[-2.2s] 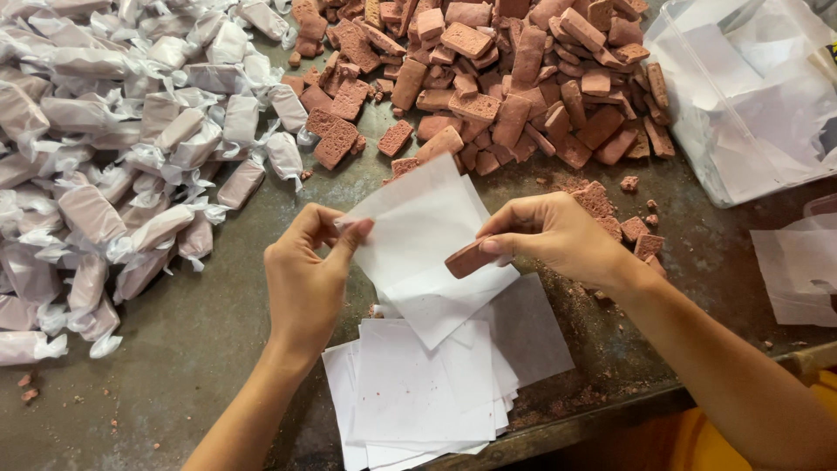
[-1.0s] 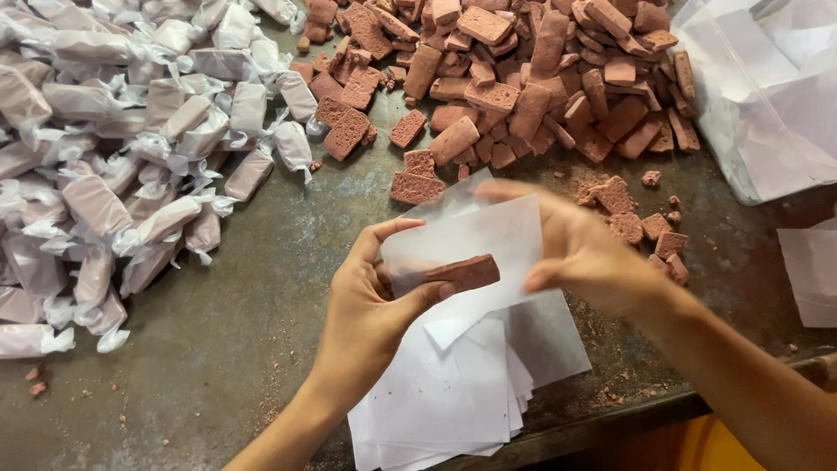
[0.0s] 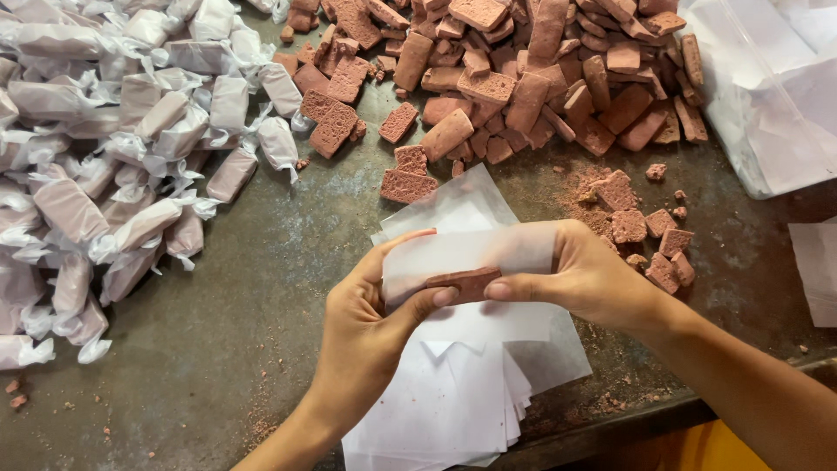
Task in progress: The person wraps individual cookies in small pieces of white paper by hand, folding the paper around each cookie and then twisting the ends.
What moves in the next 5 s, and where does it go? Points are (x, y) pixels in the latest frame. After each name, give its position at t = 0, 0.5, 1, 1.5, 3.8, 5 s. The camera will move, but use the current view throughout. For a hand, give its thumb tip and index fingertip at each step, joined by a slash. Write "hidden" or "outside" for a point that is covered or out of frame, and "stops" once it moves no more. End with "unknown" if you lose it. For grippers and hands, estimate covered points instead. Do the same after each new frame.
reddish-brown cookie: (463, 284) (470, 287) (467, 275) (476, 295) hidden hidden
left hand: (451, 293)/(433, 235) (455, 295)/(436, 241) (454, 295)/(429, 303) (455, 293)/(458, 282) (551, 203)/(543, 130) (436, 197)/(440, 198)
right hand: (494, 295)/(474, 272) (490, 296)/(491, 278) (554, 326)/(484, 204) (486, 290)/(481, 282) (637, 80)/(642, 53) (490, 240)/(473, 239)

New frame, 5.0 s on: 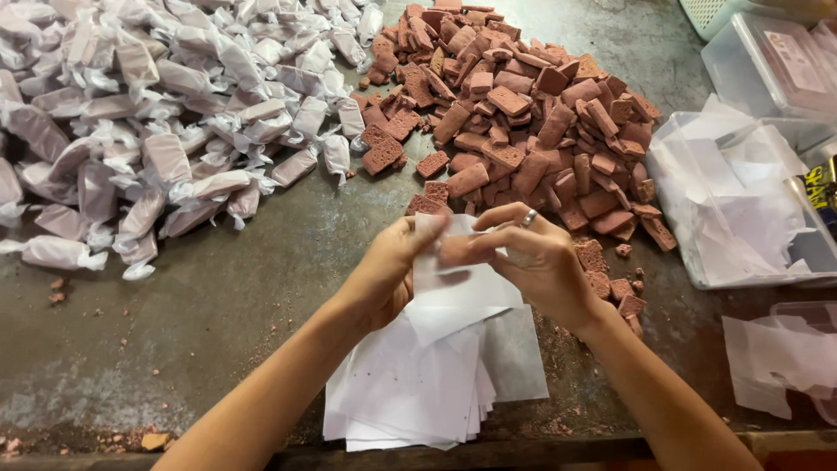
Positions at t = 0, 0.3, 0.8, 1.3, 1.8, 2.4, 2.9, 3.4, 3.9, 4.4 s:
reddish-brown cookie: (463, 250) (464, 245) (460, 248) (469, 251) (497, 233) (468, 241) hidden hidden hidden hidden
white wrapping paper: (451, 259) (442, 249) (463, 251) (474, 254) (500, 232) (476, 246) (490, 257) (490, 262) hidden hidden
left hand: (446, 214)/(447, 222) (449, 241)/(432, 199) (452, 242)/(444, 218) (453, 246)/(441, 202) (418, 233)/(412, 160) (461, 245)/(441, 238) (464, 261)/(472, 244) (464, 251)/(450, 275) (391, 188)/(355, 142) (424, 268)/(405, 252)
right hand: (478, 254)/(467, 247) (500, 241)/(494, 192) (486, 256)/(481, 242) (486, 254)/(483, 246) (519, 236)/(508, 223) (472, 270)/(496, 194) (507, 251)/(505, 242) (519, 231)/(534, 243) (581, 197)/(579, 202) (603, 219)/(613, 209)

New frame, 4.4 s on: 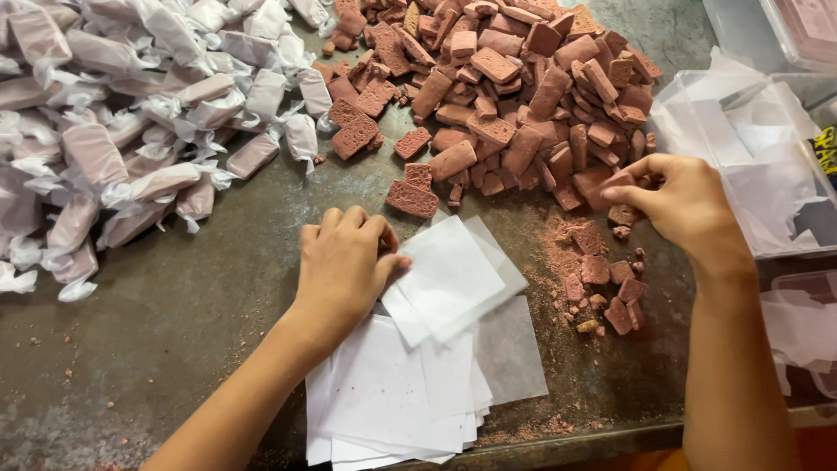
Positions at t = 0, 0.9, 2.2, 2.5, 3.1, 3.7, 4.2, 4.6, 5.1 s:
reddish-brown cookie: (609, 191) (497, 219) (457, 246) (460, 240) (484, 227) (455, 242) (459, 243) hidden hidden
white wrapping paper: (447, 276) (457, 246) (456, 238) (460, 233) (481, 221) (454, 236) (461, 235) (482, 251) (478, 243)
left hand: (410, 261)/(388, 244) (409, 252)/(415, 212) (467, 255)/(449, 206) (456, 245)/(437, 219) (392, 211)/(399, 170) (456, 248)/(429, 260) (457, 253)/(419, 193) (471, 284)/(469, 256) (450, 259)/(453, 257)
right hand: (604, 197)/(614, 185) (509, 217)/(507, 210) (480, 251)/(483, 232) (486, 244)/(486, 228) (505, 236)/(501, 216) (466, 275)/(503, 178) (474, 265)/(513, 161) (511, 259)/(511, 236) (526, 225)/(530, 228)

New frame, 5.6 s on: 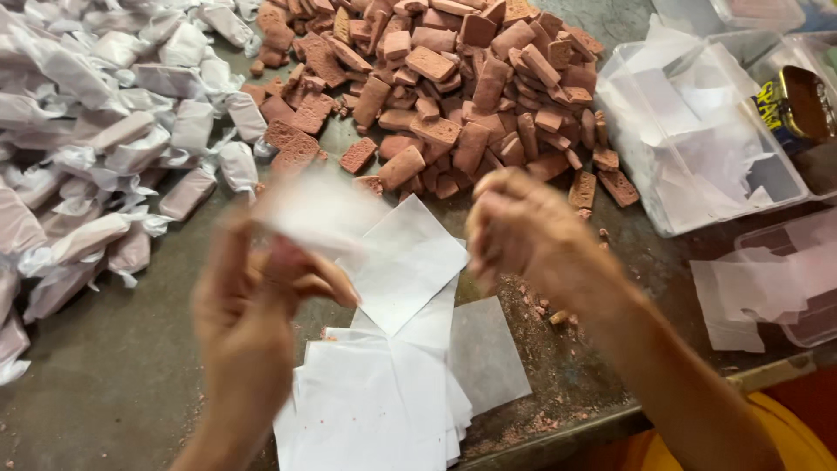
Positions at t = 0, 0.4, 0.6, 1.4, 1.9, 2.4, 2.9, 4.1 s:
reddish-brown cookie: hidden (577, 186) (565, 189) (461, 218) (427, 248) (414, 253) (409, 258) hidden
white wrapping paper: (403, 262) (403, 262) (417, 272) (378, 258) (383, 266) (388, 264) (375, 276) (376, 269)
left hand: (315, 278)/(300, 231) (360, 263)/(347, 265) (383, 280)/(352, 254) (355, 254)/(340, 230) (344, 236)/(351, 234) (394, 269)/(364, 219) (372, 259)/(354, 198) (396, 282)/(390, 255)
right hand: (479, 206)/(473, 210) (568, 204)/(581, 175) (564, 207)/(567, 172) (474, 231)/(467, 208) (441, 259)/(440, 238) (430, 254)/(447, 168) (434, 259)/(426, 246) (455, 255)/(457, 243)

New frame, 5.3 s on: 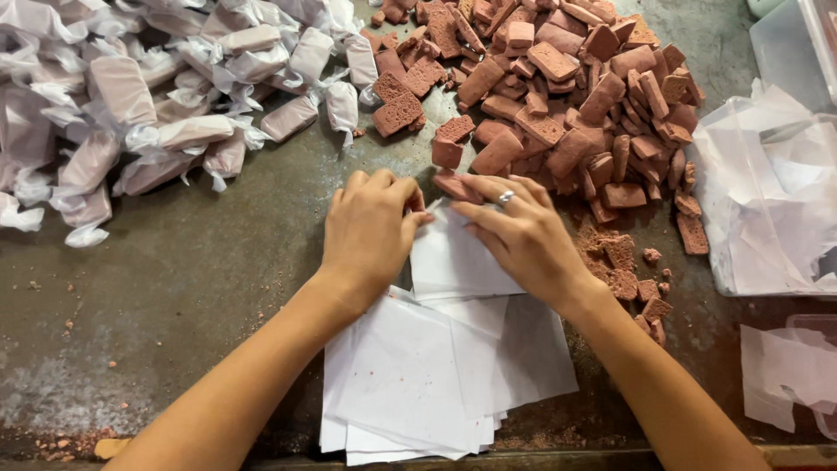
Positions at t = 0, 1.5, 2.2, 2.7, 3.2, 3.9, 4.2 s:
reddish-brown cookie: (458, 187) (494, 240) (529, 204) (565, 174) (566, 173) (562, 177) (545, 216)
white wrapping paper: (460, 251) (499, 240) (529, 211) (562, 183) (563, 182) (559, 186) (540, 220)
left hand: (428, 217)/(413, 214) (482, 241)/(481, 182) (476, 108)/(455, 107) unknown
right hand: (469, 221)/(459, 205) (510, 236)/(507, 238) (561, 204)/(552, 207) (599, 164)/(589, 180) (600, 171)/(587, 177) (601, 179)/(585, 180) (565, 207)/(558, 211)

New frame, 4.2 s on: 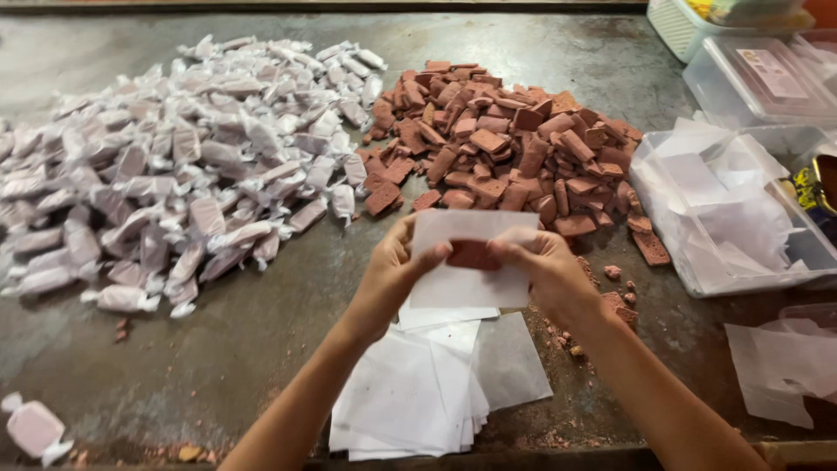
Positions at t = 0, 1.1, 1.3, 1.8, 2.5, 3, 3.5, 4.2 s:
reddish-brown cookie: (473, 254) (461, 274) (469, 276) (482, 266) hidden hidden hidden hidden
reddish-brown cookie: (574, 225) (574, 225) (574, 225) (574, 225) (574, 225) (574, 225) (569, 220) (561, 213)
white wrapping paper: (447, 309) (447, 309) (447, 309) (447, 309) (447, 309) (447, 309) (447, 309) (451, 255)
left hand: (449, 248)/(439, 214) (457, 271)/(425, 249) (458, 278)/(457, 254) (442, 270)/(429, 230) (461, 280)/(457, 279) (456, 277)/(440, 300) (379, 226)/(381, 197) (429, 257)/(426, 255)
right hand: (494, 246)/(494, 250) (469, 286)/(489, 210) (481, 281)/(489, 205) (505, 258)/(506, 257) (484, 284)/(480, 269) (509, 252)/(513, 254) (545, 228)/(541, 230) (572, 231)/(575, 218)

